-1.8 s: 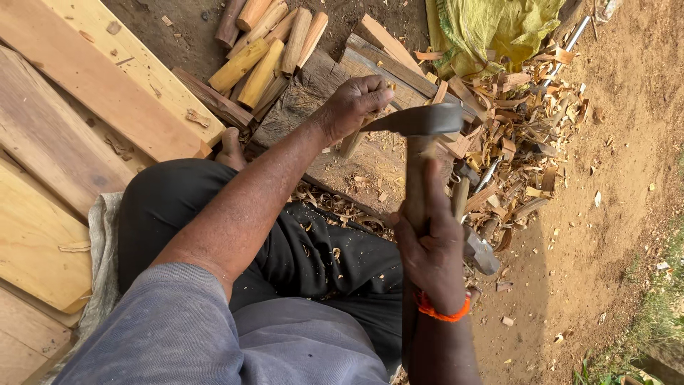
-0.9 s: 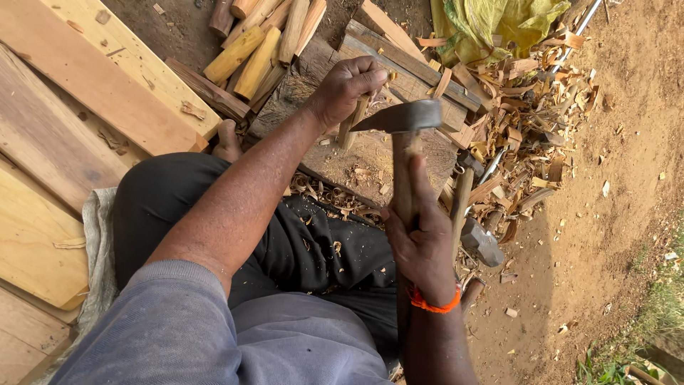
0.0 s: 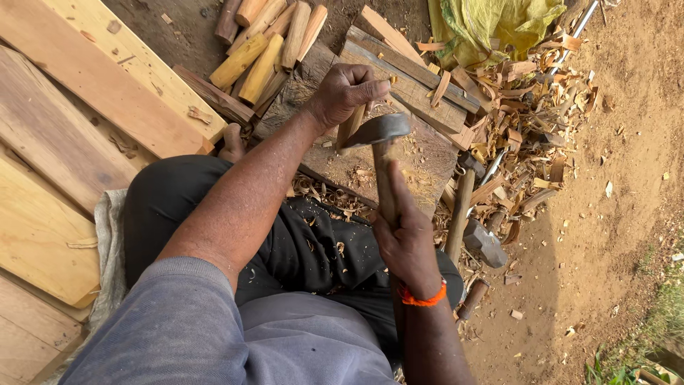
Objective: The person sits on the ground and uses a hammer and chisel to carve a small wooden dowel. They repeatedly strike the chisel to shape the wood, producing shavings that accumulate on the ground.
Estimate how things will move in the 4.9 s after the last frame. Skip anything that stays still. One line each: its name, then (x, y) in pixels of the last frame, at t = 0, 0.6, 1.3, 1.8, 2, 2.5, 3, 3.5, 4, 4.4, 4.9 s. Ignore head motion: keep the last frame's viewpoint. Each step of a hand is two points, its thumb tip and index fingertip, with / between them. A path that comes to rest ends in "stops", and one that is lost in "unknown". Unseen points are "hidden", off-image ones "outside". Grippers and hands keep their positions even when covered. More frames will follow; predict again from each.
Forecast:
wood-handled steel adze: (386, 176) (390, 170) (408, 171) (422, 169) (388, 172) (371, 180) (383, 183) (434, 170) (440, 176) (429, 168) (436, 165)
left hand: (387, 88)/(369, 101) (377, 63)/(369, 97) (381, 67)/(372, 96) (371, 62)/(366, 97) (372, 63)/(366, 102) (371, 58)/(365, 94) (372, 57)/(370, 93) (373, 59)/(367, 97) (381, 67)/(369, 99) stops
right hand: (377, 215)/(400, 163) (380, 214)/(401, 161) (392, 215)/(421, 163) (401, 214)/(435, 161) (379, 217)/(398, 161) (367, 215)/(384, 159) (375, 214)/(395, 162) (405, 213)/(450, 157) (408, 224)/(459, 173) (410, 221)/(444, 165) (411, 216)/(456, 161)

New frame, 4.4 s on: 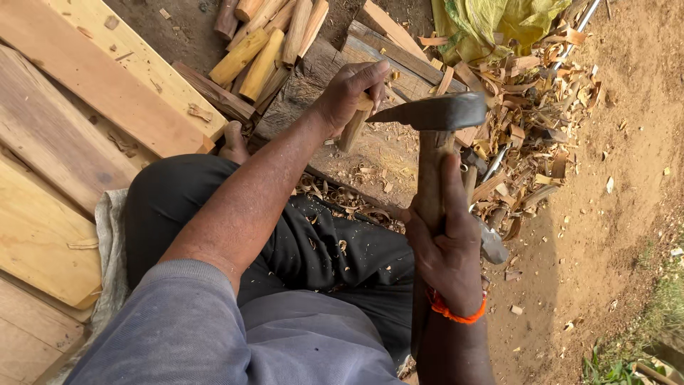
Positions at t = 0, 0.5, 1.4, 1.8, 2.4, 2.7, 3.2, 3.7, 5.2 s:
wood-handled steel adze: (433, 169) (440, 166) (422, 178) (426, 176) (418, 176) (435, 174) (414, 179) (420, 179) (386, 188)
left hand: (386, 70)/(373, 97) (382, 68)/(367, 93) (381, 69)/(366, 94) (375, 67)/(366, 96) (380, 72)/(370, 99) (385, 79)/(372, 102) (380, 70)/(370, 93) (380, 79)/(366, 91) (392, 89)/(372, 88)
right hand: (414, 223)/(448, 166) (415, 218)/(460, 163) (400, 224)/(437, 172) (400, 220)/(435, 167) (395, 220)/(431, 164) (408, 225)/(453, 168) (395, 224)/(430, 172) (399, 225)/(438, 173) (380, 225)/(396, 169)

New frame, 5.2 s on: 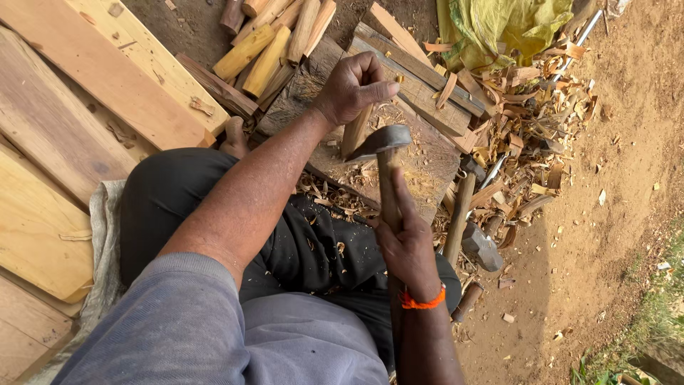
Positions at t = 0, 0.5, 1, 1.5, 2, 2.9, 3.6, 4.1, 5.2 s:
wood-handled steel adze: (388, 184) (401, 175) (393, 174) (382, 181) (386, 181) (412, 195) (451, 213) (466, 240) (454, 224)
short carved wooden dowel: (355, 128) (353, 123) (357, 114) (352, 120) (351, 117) (362, 111) (364, 139) (376, 261) (406, 182)
left hand: (398, 84)/(376, 82) (392, 78)/(378, 74) (370, 32)/(382, 64) (373, 37)/(381, 78) (369, 40)/(374, 76) (379, 37)/(391, 68) (397, 121)/(386, 97) (419, 254)/(402, 225) (381, 189)/(393, 181)
right hand: (380, 222)/(399, 165) (384, 221)/(415, 170) (378, 217)/(405, 164) (373, 219)/(394, 162) (373, 218)/(398, 161) (390, 226)/(427, 177) (423, 236)/(449, 202) (450, 263)/(460, 214) (437, 246)/(445, 203)

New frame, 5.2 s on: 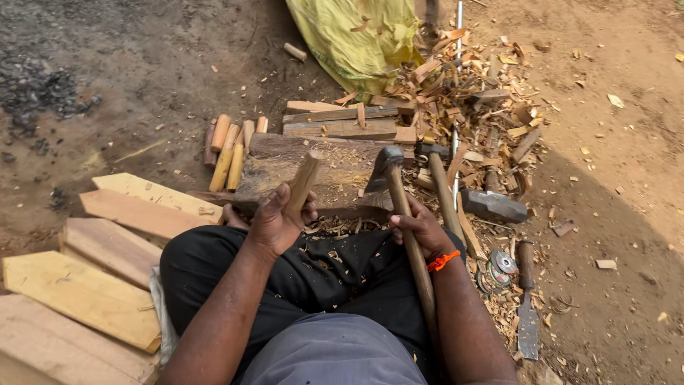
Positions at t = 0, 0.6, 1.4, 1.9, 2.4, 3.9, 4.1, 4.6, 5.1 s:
wood-handled steel adze: (400, 201) (384, 208) (381, 206) (379, 205) (392, 183) (368, 176) (425, 152) (414, 158) (393, 170)
short carved wooden dowel: (301, 185) (321, 200) (305, 193) (298, 191) (348, 170) stops
left hand: (279, 193)/(301, 191) (309, 210)/(332, 199) unknown
right hand: (390, 222)/(390, 193) (377, 224)/(374, 196) unknown

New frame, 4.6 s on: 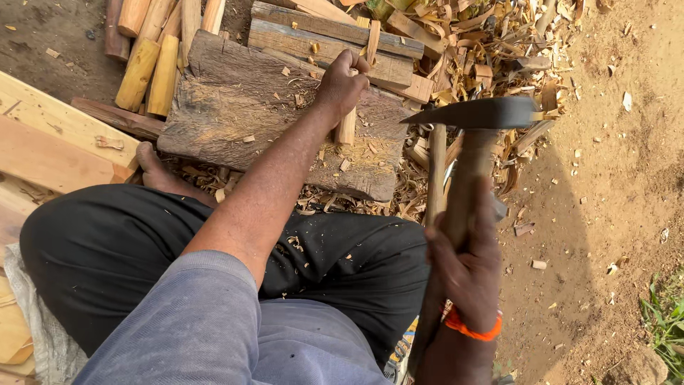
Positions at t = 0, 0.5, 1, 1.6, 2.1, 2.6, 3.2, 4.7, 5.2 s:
wood-handled steel adze: (468, 176) (430, 176) (437, 172) (464, 182) (445, 181) (420, 172) (410, 181) (440, 188) (476, 193)
left hand: (365, 80)/(362, 70) (370, 74)/(364, 68) (370, 74)/(366, 61) (362, 79)/(365, 71) (365, 75)/(366, 65) (361, 69)/(361, 71) (379, 84)/(368, 75) (373, 90)/(366, 77) (374, 91)/(366, 77)
right hand: (428, 235)/(479, 186) (409, 234)/(451, 183) (407, 232)/(454, 181) (420, 243)/(477, 193) (413, 241)/(461, 194) (396, 234)/(434, 181) (394, 242)/(423, 189) (408, 249)/(448, 200) (419, 245)/(468, 196)

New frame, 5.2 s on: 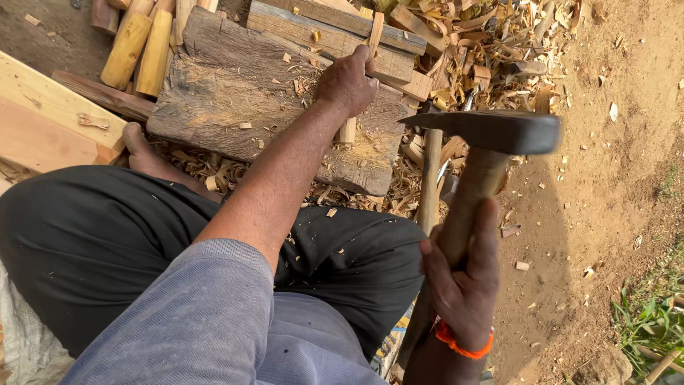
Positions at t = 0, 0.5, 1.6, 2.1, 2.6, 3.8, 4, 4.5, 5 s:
wood-handled steel adze: (473, 192) (496, 199) (418, 186) (375, 174) (395, 171) (424, 187) (424, 187) (426, 195) (389, 169)
short carved wooden dowel: (348, 118) (346, 117) (337, 117) (338, 117) (334, 116) (359, 127) (359, 137) (332, 123) (310, 123)
left hand: (374, 87)/(367, 73) (374, 91)/(368, 73) (357, 87)/(359, 79) (353, 87)/(358, 81) (348, 83)/(358, 77) (347, 142)/(346, 108) (352, 148)/(358, 116) (327, 126)/(347, 95) (324, 93)/(328, 106)
right hand: (415, 243)/(466, 195) (427, 248)/(495, 202) (390, 234)/(433, 186) (370, 227)/(397, 176) (380, 225)/(410, 174) (406, 225)/(419, 184) (408, 227)/(416, 189) (414, 237)/(416, 193) (371, 214)/(408, 149)

